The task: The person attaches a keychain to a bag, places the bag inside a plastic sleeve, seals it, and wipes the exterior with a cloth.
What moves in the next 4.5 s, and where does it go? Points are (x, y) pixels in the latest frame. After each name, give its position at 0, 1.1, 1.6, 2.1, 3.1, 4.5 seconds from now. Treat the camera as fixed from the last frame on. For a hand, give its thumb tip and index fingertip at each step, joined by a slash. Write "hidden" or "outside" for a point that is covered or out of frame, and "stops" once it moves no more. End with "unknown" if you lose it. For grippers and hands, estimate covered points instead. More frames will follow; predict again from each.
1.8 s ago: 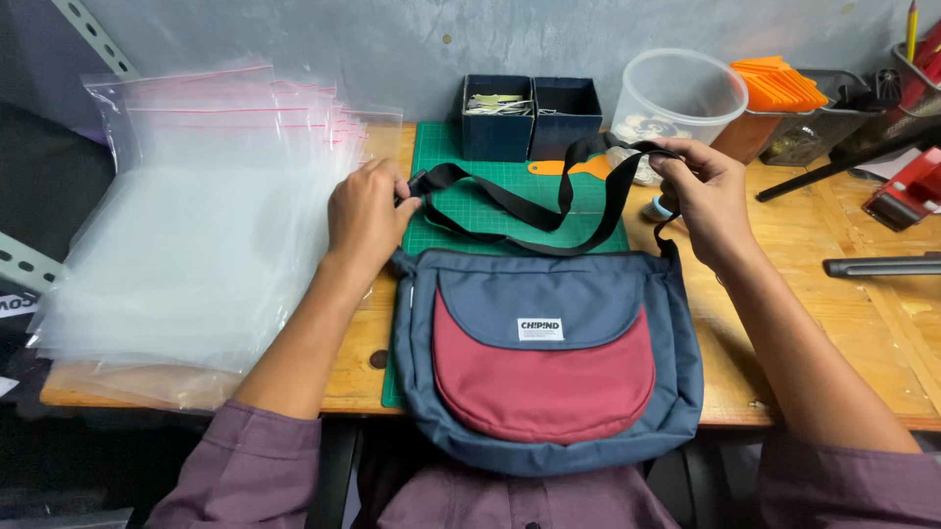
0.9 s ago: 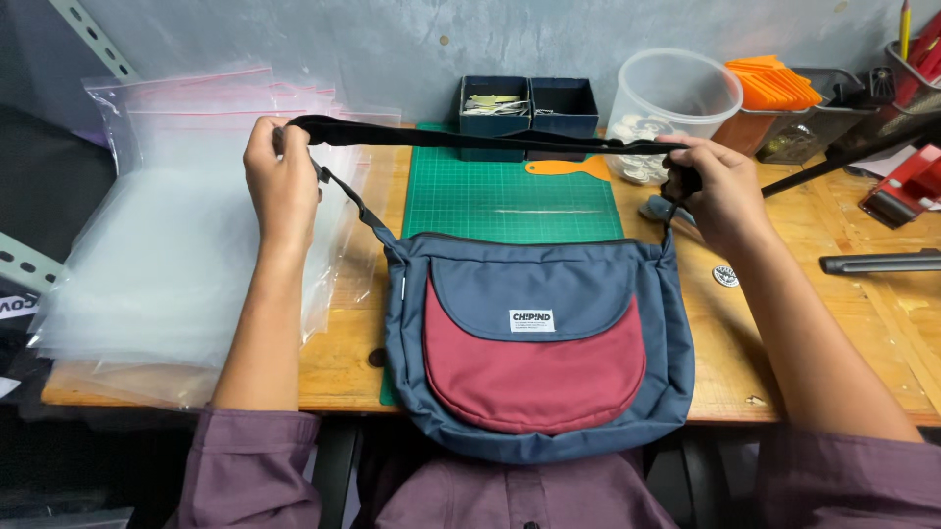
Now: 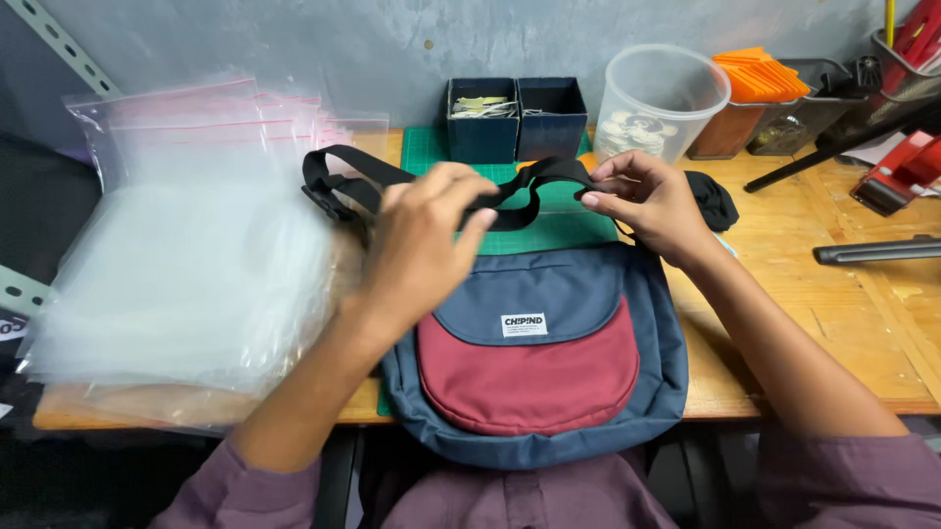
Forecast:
navy and maroon shoulder bag: (531, 351) (503, 313) (475, 298) (479, 302) stops
left hand: (487, 224)/(498, 201) (477, 231)/(476, 220) (532, 247)/(533, 211) (570, 196)/(570, 219) (579, 192)/(586, 179) (579, 209)/(583, 197)
right hand: (590, 210)/(600, 184) (594, 195)/(596, 171) (577, 228)/(601, 160) (583, 227)/(594, 150) (586, 201)/(593, 173) (582, 219)/(585, 209)

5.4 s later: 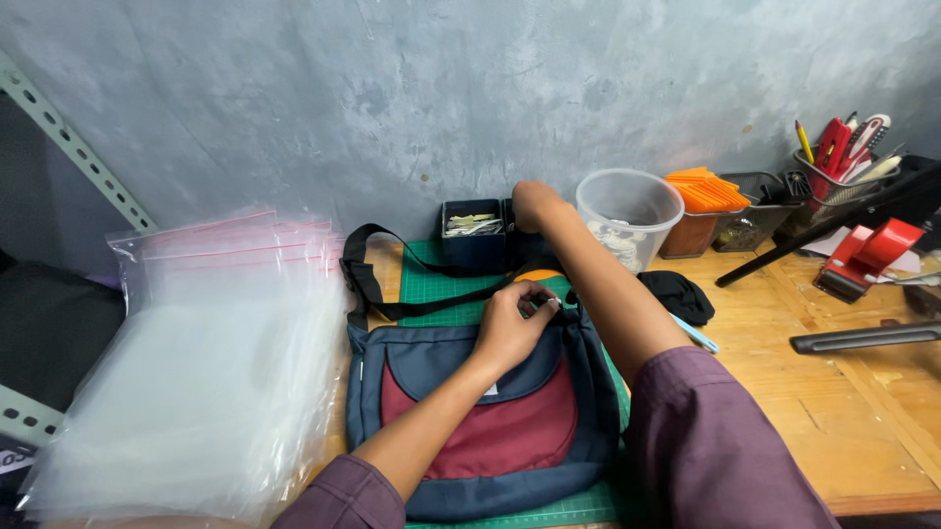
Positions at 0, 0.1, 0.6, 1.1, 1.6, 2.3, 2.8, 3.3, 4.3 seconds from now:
thin string loop fastener: hidden hidden (552, 188) (568, 285) (567, 285) (564, 290) (564, 295) (564, 297) (566, 304)
right hand: (522, 227)/(520, 222) (524, 223)/(521, 218) (559, 190)/(554, 168) (576, 302)/(568, 282) (571, 302)/(568, 281) (570, 299)/(565, 281) (573, 308)/(565, 283) (577, 306)/(570, 295) (575, 312)/(581, 310)

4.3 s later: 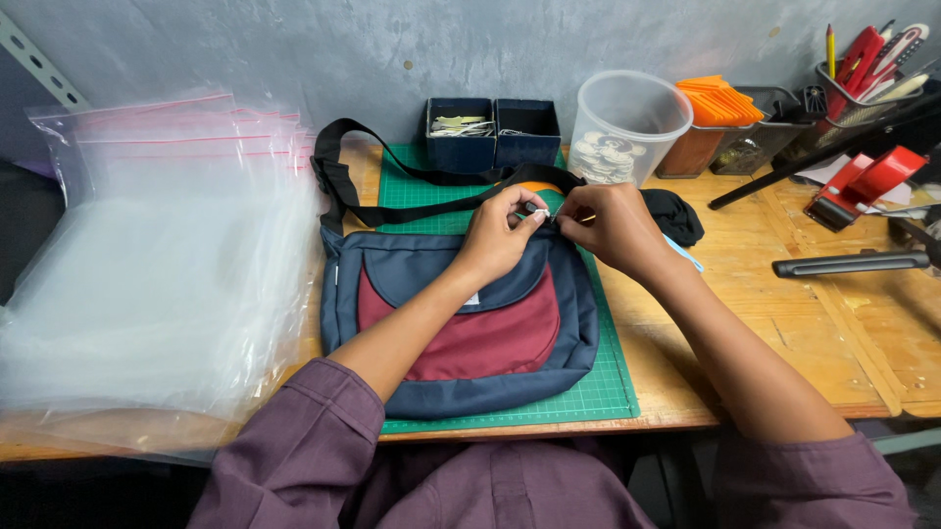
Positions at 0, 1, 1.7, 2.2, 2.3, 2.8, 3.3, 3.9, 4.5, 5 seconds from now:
thin string loop fastener: (553, 219) (551, 220) (547, 217) (539, 200) (539, 198) (551, 220) (538, 203) (533, 192) (542, 179) (546, 194)
left hand: (547, 216)/(555, 205) (550, 224)/(556, 213) (549, 226)/(560, 207) (524, 198)/(524, 179) (522, 195)/(521, 178) (524, 197)/(522, 183) (523, 194)/(519, 179) (522, 188)/(515, 177) (551, 187)/(553, 176) (546, 183)/(553, 180)
right hand: (561, 228)/(567, 225) (566, 234)/(564, 239) (561, 233)/(559, 236) (560, 201)/(559, 181) (561, 195)/(564, 173) (569, 232)/(559, 226) (552, 216)/(555, 206) (535, 207)/(536, 196) (540, 201)/(540, 196) (587, 150)/(586, 139)

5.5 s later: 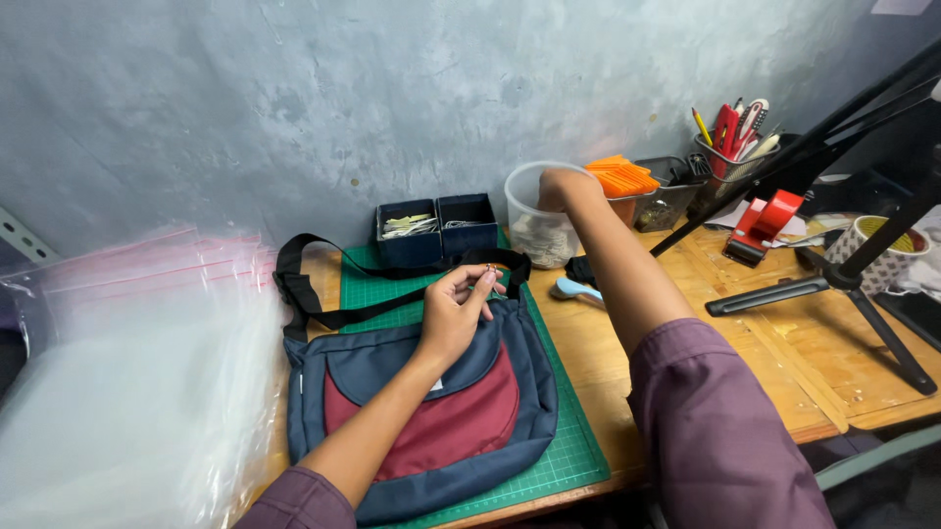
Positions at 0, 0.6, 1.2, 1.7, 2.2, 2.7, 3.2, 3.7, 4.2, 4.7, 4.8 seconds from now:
cartoon skull-and-crossbones keychain tag: hidden hidden (542, 223) (534, 273) (532, 275) (528, 282) (533, 278) (531, 281) (538, 277) (533, 281) (532, 282)
left hand: (494, 281)/(502, 276) (498, 281)/(506, 277) (505, 279)/(508, 271) (508, 279)/(508, 268) (507, 281)/(509, 272) (508, 284)/(508, 274) stops
right hand: (541, 231)/(548, 215) (539, 206)/(541, 199) (544, 212)/(544, 208) (539, 265)/(537, 258) (536, 270)/(535, 262) (531, 274)/(529, 263) (534, 271)/(531, 264) (533, 274)/(529, 268) (540, 269)/(536, 263) (535, 273)/(531, 267) (533, 274)/(529, 270)

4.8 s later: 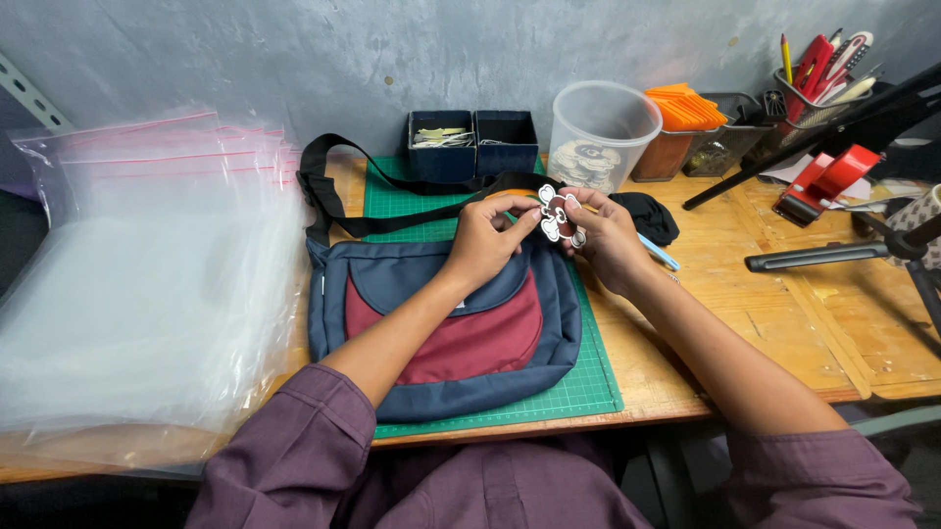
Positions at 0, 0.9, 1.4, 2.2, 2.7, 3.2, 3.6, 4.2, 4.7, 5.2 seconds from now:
cartoon skull-and-crossbones keychain tag: (563, 216) (553, 227) (549, 252) (536, 243) (534, 250) (541, 246) (540, 243) stops
left hand: (544, 218)/(546, 206) (541, 209)/(541, 197) (555, 217)/(556, 204) (549, 221)/(548, 223) (553, 221)/(549, 199) (541, 214)/(546, 208) (539, 205)/(542, 209) (539, 228)/(553, 208) (531, 217)/(539, 209) (532, 218)/(530, 221)
right hand: (566, 206)/(562, 202) (546, 219)/(549, 214) (547, 215)/(551, 213) (541, 218)/(541, 207) (546, 192)/(552, 193) (539, 212)/(544, 212) (543, 212)/(550, 217) (544, 215)/(546, 216) stops

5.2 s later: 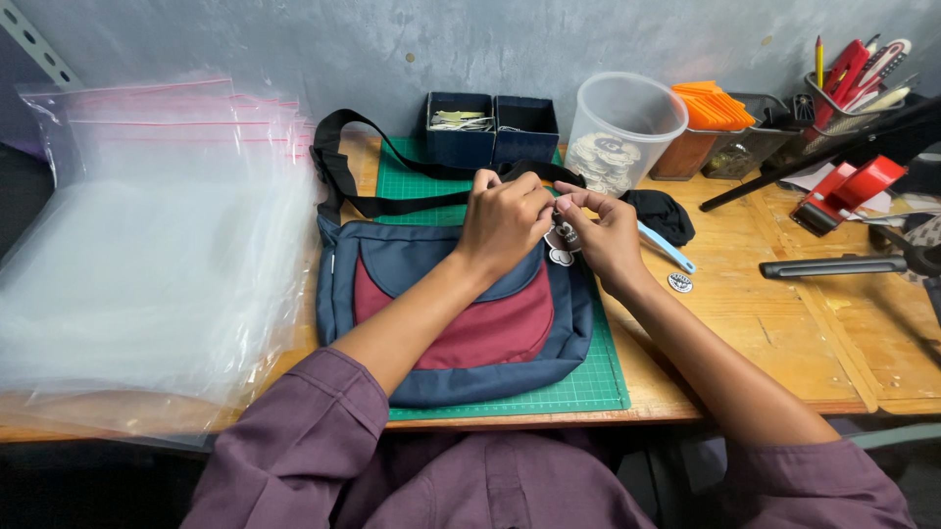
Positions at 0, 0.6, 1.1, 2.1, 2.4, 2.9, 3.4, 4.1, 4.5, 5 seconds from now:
cartoon skull-and-crossbones keychain tag: (565, 235) (564, 239) (561, 235) (565, 242) (561, 238) (542, 260) (532, 256) stops
thin string loop fastener: (554, 207) (552, 204) (549, 201) (563, 217) (560, 216) (549, 232) (536, 234) (536, 234) (536, 234) hidden
left hand: (554, 210)/(552, 213) (554, 216)/(548, 209) (554, 196)/(554, 185) (480, 248)/(476, 245) (482, 248)/(479, 239) (480, 233)/(478, 230) (419, 219)/(415, 215) (423, 228)/(439, 214) (406, 239)/(407, 226) (392, 234)/(370, 221)
right hand: (562, 210)/(558, 210) (553, 212)/(553, 212) (548, 218)/(549, 215) (573, 225)/(573, 220) (566, 223)/(564, 217) (562, 241)/(558, 244) (510, 196)/(500, 172) (431, 177)/(408, 178) (475, 196)/(453, 199) (475, 220)/(487, 204)

